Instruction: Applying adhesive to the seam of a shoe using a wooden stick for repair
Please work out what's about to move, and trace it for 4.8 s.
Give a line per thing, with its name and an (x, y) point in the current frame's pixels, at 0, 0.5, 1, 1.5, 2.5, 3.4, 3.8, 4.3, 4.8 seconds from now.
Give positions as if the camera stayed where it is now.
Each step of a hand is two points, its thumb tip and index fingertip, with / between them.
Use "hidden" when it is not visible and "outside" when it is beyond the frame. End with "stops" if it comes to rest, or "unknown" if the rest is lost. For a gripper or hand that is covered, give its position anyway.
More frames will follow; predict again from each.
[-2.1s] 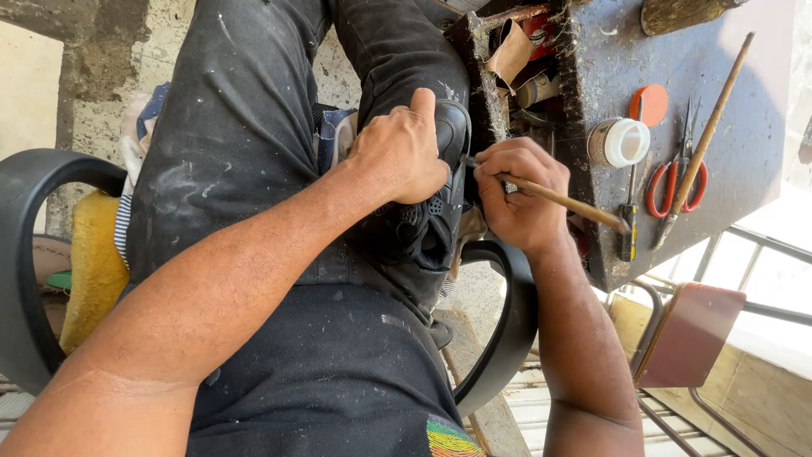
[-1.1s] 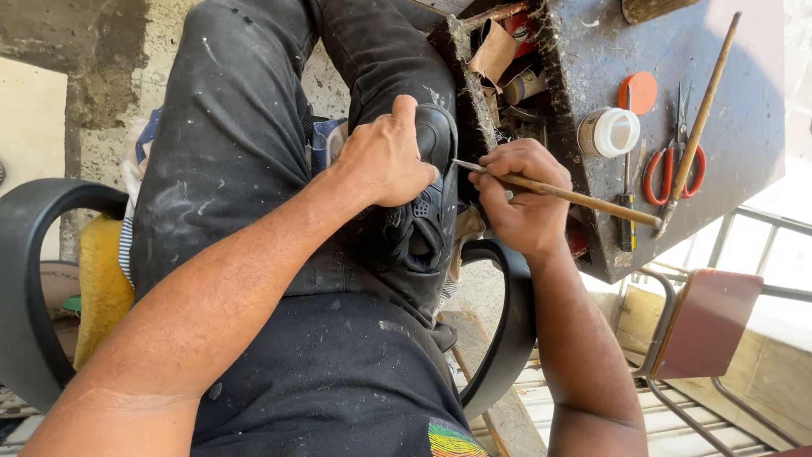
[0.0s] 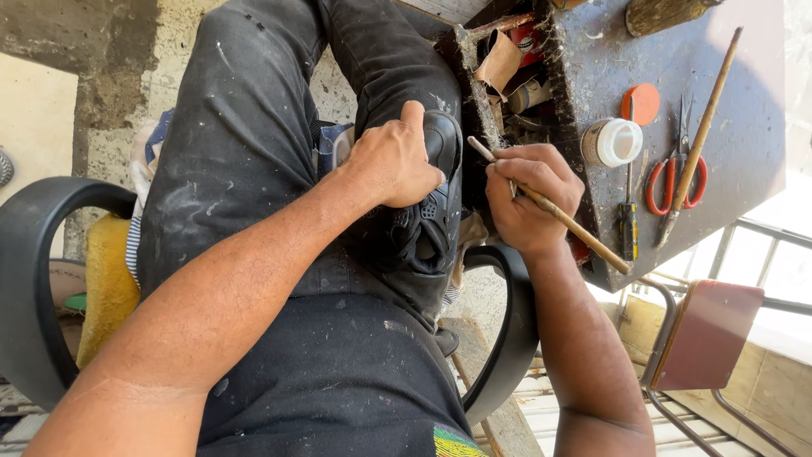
black sneaker: (428, 199) (428, 200) (426, 201) (425, 205) (364, 269) (372, 269) (372, 263) (371, 261) (356, 264)
wooden glue applicator stick: (549, 206) (517, 216) (532, 213) (536, 157) (446, 203) (432, 304) (457, 209) (458, 198) (435, 218)
left hand: (429, 175)/(415, 136) (429, 174)/(416, 137) (431, 176)/(414, 138) (431, 178)/(415, 136) (387, 201)/(381, 165) (409, 216)/(413, 185) (408, 211)/(411, 183) (410, 196)/(403, 151) (392, 223)/(382, 145)
right hand: (495, 160)/(496, 171) (474, 168)/(471, 179) (473, 174)/(475, 188) (471, 173)/(476, 171) (417, 217)/(397, 219) (435, 258)/(425, 225) (429, 199)/(418, 217) (427, 200)/(411, 221) (400, 229)/(383, 210)

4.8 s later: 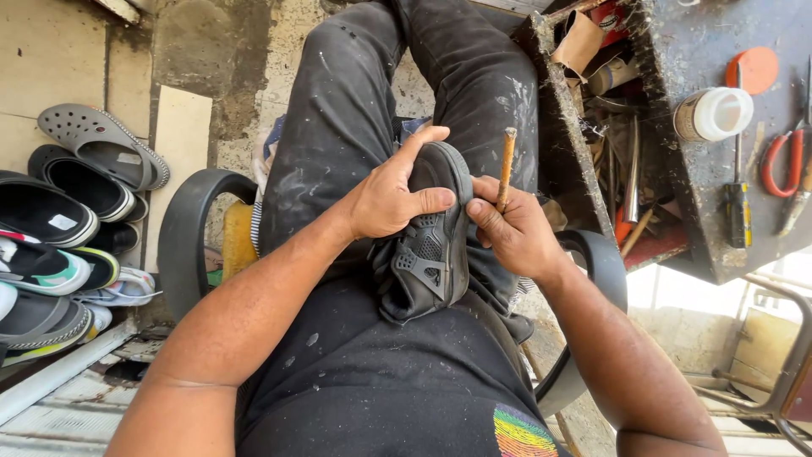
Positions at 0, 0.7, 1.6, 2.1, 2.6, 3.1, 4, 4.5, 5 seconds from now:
black sneaker: (429, 235) (428, 233) (443, 236) (445, 241) (442, 239) (438, 229) (457, 215) (455, 219) (454, 187)
wooden glue applicator stick: (504, 193) (498, 208) (715, 191) (673, 238) (599, 189) (499, 207) (610, 244) (569, 222) (520, 205)
left hand: (461, 195)/(453, 126) (458, 212)/(453, 132) (481, 198)/(481, 142) (486, 222)/(476, 149) (477, 209)/(466, 126) (473, 200)/(467, 123) (463, 204)/(472, 117) (461, 209)/(469, 127) (466, 168)/(457, 117)
right hand: (470, 203)/(454, 187) (465, 208)/(453, 174) (616, 184)/(563, 185) (561, 256)/(523, 258) (548, 214)/(522, 200) (484, 203)/(494, 225) (516, 212)/(526, 215) (490, 210)/(495, 213) (507, 226)/(497, 198)

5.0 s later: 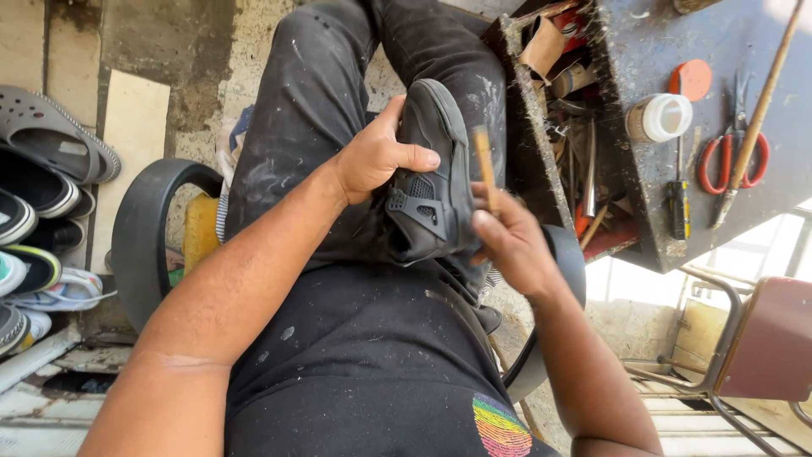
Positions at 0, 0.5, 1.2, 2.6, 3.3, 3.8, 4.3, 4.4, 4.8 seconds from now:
black sneaker: (429, 178) (459, 141) (489, 120) (494, 97) (482, 104) stops
wooden glue applicator stick: (491, 197) (521, 173) (551, 138) (784, 148) (692, 184) (604, 182) (567, 200) stops
left hand: (441, 159)/(432, 110) (470, 183)/(429, 100) (511, 178)/(501, 172) (509, 150)/(510, 157) (508, 152)/(499, 157) (504, 155)/(497, 164) stops
right hand: (479, 216)/(470, 190) (505, 193)/(493, 172) (532, 157)/(530, 154) (729, 130)/(745, 128) (637, 162)/(639, 161) (537, 150)/(546, 153) (537, 163)/(528, 174) (535, 162)/(525, 174) (528, 157)/(521, 170)

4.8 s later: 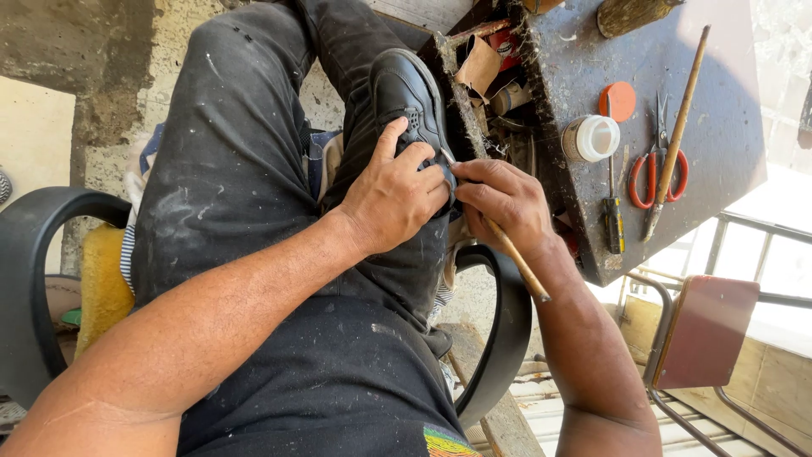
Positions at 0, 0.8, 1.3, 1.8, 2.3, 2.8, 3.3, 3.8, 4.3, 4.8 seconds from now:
wooden glue applicator stick: (496, 228) (520, 223) (497, 227) (519, 218) (538, 226) (519, 224) (503, 228) (531, 216) (518, 223) (514, 222)
right hand: (462, 186)/(456, 199) (474, 188)/(471, 204) (466, 190)/(457, 202) (470, 186)/(468, 200) (477, 199)/(483, 211) (473, 187)/(471, 202) (469, 188)/(462, 201) (475, 182)/(473, 198) (471, 192)/(466, 208) (470, 195)/(471, 204)

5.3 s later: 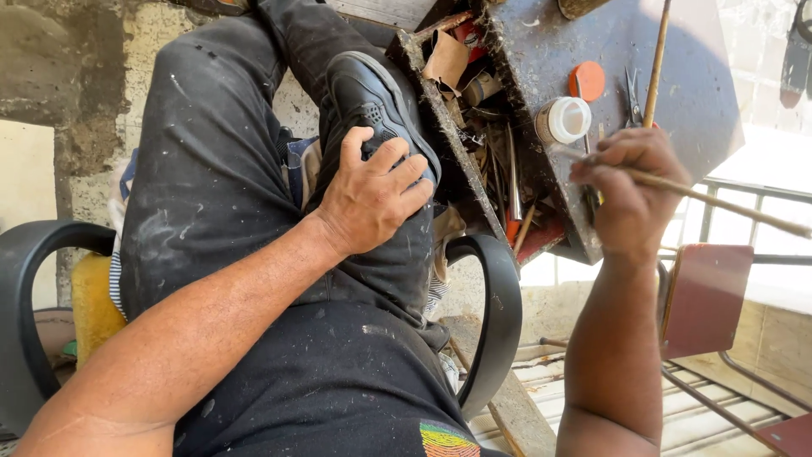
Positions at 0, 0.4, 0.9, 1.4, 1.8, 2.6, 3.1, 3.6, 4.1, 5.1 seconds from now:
black sneaker: (381, 124) (379, 125) (377, 123) (375, 124) (372, 126) (373, 126) (377, 124) (377, 126) (372, 127) (337, 193)
wooden glue applicator stick: (679, 189) (673, 136) (676, 140) (606, 191) (519, 195) (509, 219) (510, 212) (499, 213) (511, 194) (411, 207)
left hand: (409, 179)/(415, 186) (407, 175)/(419, 181) (405, 180)/(418, 182) (415, 176)/(416, 184) (418, 179)/(416, 186) (416, 184)/(416, 188) (417, 184)/(416, 186) (420, 183)/(420, 187) (415, 185)/(417, 188) (341, 262)/(354, 247)
right hand: (595, 170)/(600, 168) (624, 130)/(623, 120) (627, 130)/(641, 126) (572, 170)/(567, 173) (454, 176)/(463, 178) (453, 186)/(456, 197) (455, 185)/(458, 196) (449, 179)/(449, 190) (451, 171)/(454, 182) (391, 233)/(384, 220)

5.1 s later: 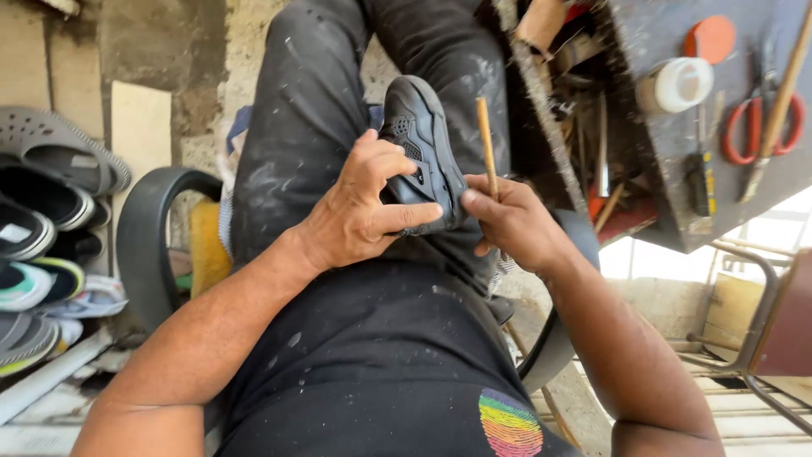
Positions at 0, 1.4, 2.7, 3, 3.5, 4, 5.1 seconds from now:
black sneaker: (421, 155) (381, 184) (379, 185) (380, 186) (389, 180) (390, 179) (404, 170)
wooden glue applicator stick: (491, 175) (428, 186) (426, 259) (425, 265) (468, 197) (457, 200) (481, 214)
left hand: (422, 221)/(435, 208) (363, 239)/(349, 166) (363, 239)/(356, 159) (365, 237)/(360, 158) (378, 237)/(368, 156) (381, 236)/(372, 157) (399, 214)/(373, 143)
right hand: (469, 199)/(461, 188) (406, 221)/(417, 227) (403, 253)/(382, 227) (404, 257)/(396, 257) (422, 237)/(446, 205) (416, 231)/(432, 205) (439, 218)/(455, 197)

